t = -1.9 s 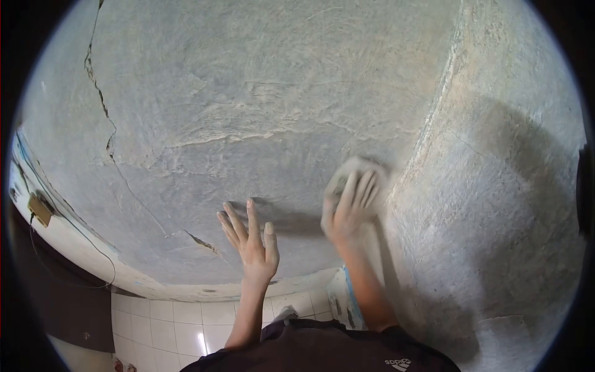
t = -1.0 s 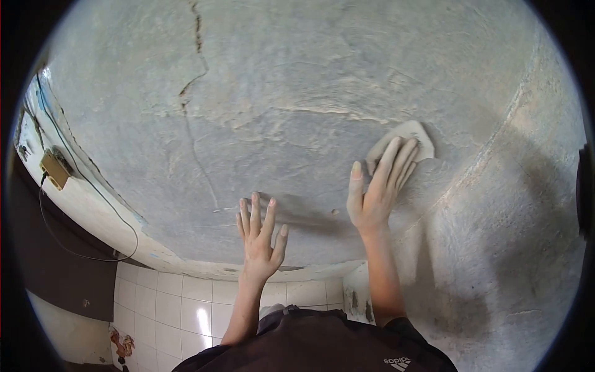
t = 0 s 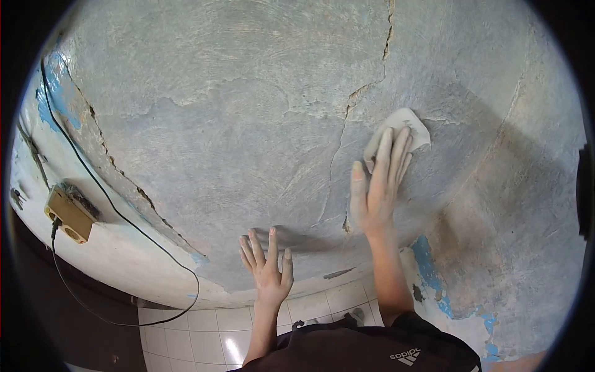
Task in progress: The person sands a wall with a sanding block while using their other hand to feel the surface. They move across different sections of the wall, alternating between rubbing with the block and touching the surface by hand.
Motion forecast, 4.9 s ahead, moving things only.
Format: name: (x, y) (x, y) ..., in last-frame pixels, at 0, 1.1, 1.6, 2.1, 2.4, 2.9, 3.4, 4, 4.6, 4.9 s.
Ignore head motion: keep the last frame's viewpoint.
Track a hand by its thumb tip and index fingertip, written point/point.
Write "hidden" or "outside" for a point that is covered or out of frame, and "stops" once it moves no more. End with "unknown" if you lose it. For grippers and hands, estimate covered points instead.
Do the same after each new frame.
pale gray sandpaper pad: (399, 136) (361, 157) (355, 171) (328, 166) (263, 222) (242, 231) (224, 240) (243, 258) (255, 284) (227, 291)
left hand: (286, 254)/(272, 230) (303, 254)/(282, 232) (301, 259)/(280, 235) (263, 262)/(244, 238) (230, 268)/(214, 243) (217, 278)/(208, 253) (215, 280)/(202, 259) (209, 285)/(207, 268) (205, 300)/(208, 283) (212, 299)/(219, 285)
right hand: (355, 171)/(389, 137) (316, 199)/(347, 159) (321, 216)/(344, 173) (288, 207)/(320, 161) (232, 247)/(256, 218) unknown

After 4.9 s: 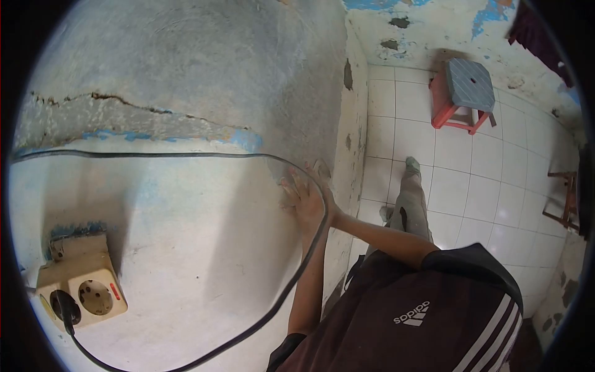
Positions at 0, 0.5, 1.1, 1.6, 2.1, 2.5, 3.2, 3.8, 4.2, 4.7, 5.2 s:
pale gray sandpaper pad: (321, 172) (325, 185) (330, 170) (331, 158) (333, 143) (335, 121) (333, 103) (334, 70) (335, 51) (331, 6) outside
right hand: (302, 196)/(303, 175) (306, 204)/(308, 183) (309, 189)/(312, 171) (313, 180)/(318, 161) (317, 159)/(322, 145) (328, 131)/(327, 116) (329, 95)/(326, 87) (338, 57)/(322, 54) (326, 57)/(326, 51) (324, 14)/(322, 11) outside

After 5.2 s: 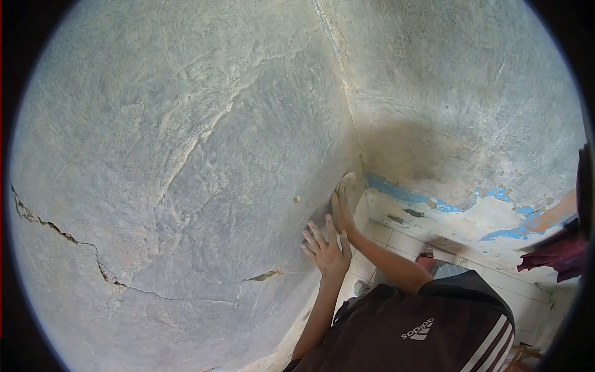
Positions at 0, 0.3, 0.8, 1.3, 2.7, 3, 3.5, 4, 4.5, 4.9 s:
pale gray sandpaper pad: (346, 185) (343, 187) (342, 150) (338, 133) (266, 178) (211, 170) (185, 190) (182, 190) (178, 191) (212, 214)
left hand: (344, 235)/(328, 218) (347, 220)/(328, 202) (349, 191)/(325, 181) (338, 189)/(313, 184) (260, 275)/(226, 279) (253, 303)/(221, 302) (260, 304)/(230, 303) (263, 303)/(234, 299) (269, 302)/(240, 299) (267, 303)/(236, 306)
right hand: (328, 208)/(332, 191) (325, 210)/(329, 189) (336, 181)/(330, 157) (331, 162)/(327, 132) (271, 228)/(259, 186) (216, 222)/(202, 172) (201, 237)/(180, 194) unknown

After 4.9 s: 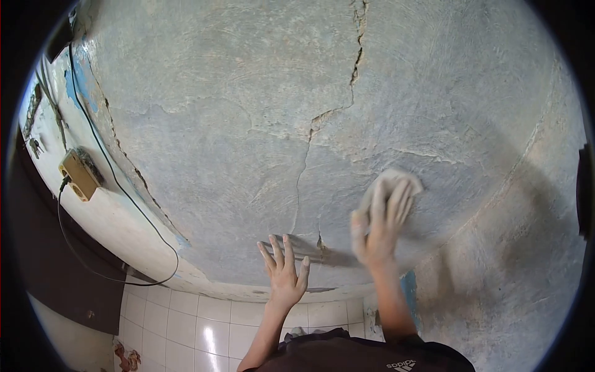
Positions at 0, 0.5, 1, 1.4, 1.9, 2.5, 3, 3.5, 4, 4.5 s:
pale gray sandpaper pad: (392, 190) (382, 202) (399, 194) (292, 228) (237, 227) (231, 237) (228, 243) (240, 245) (226, 242) (244, 267)
right hand: (355, 216)/(379, 181) (345, 229)/(366, 194) (368, 217)/(394, 183) (267, 244)/(296, 216) (215, 240)/(230, 218) (211, 247)/(227, 229) (211, 250)/(223, 233) (222, 253)/(232, 235) (206, 246)/(226, 236) (219, 267)/(233, 263)

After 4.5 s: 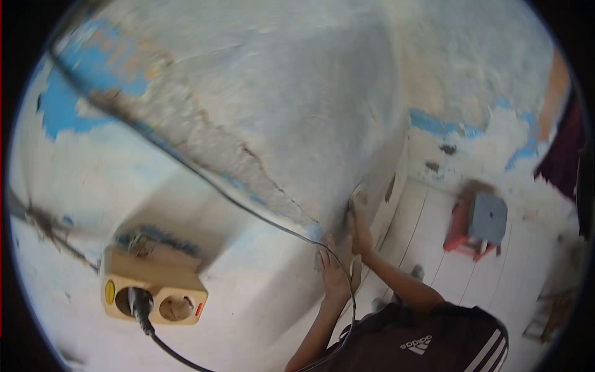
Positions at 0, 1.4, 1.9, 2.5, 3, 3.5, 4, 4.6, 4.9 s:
pale gray sandpaper pad: (358, 200) (360, 239) (361, 238) (368, 226) (375, 211) (385, 182) (380, 189) (395, 151) (390, 164)
left hand: (359, 258)/(348, 237) (359, 269)/(354, 248) (359, 276)/(353, 255) (365, 268)/(357, 248) (378, 228)/(368, 208) (391, 195)/(380, 177) (395, 183)/(385, 164) (401, 169)/(393, 151) (405, 149)/(394, 132)
right hand: (346, 231)/(350, 211) (343, 252)/(350, 238) (340, 253)/(343, 243) (350, 242)/(358, 229) (359, 225)/(366, 213) (377, 187)/(379, 180) (367, 195)/(370, 186) (386, 160)/(390, 153) (380, 164)/(382, 154)

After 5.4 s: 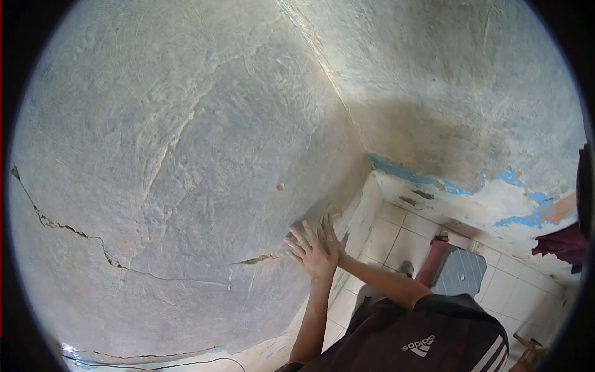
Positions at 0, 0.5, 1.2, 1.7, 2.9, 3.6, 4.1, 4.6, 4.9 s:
pale gray sandpaper pad: (330, 219) (324, 179) (300, 110) (319, 122) (288, 76) (278, 115) (236, 163) (212, 206) (222, 211)
left hand: (328, 239)/(304, 224) (319, 203)/(277, 193) (305, 184)/(266, 177) (325, 169)/(289, 170) (319, 170)/(286, 175) (299, 203)/(268, 206) (281, 252)/(253, 250) (268, 280)/(243, 275) (255, 290)/(231, 287)
right hand: (317, 233)/(320, 215) (317, 193)/(322, 172) (291, 145)/(291, 114) (314, 154)/(307, 123) (287, 119)/(281, 81) (283, 155)/(273, 119) (246, 205)/(231, 167) (219, 241)/(205, 206) (227, 246)/(214, 215)

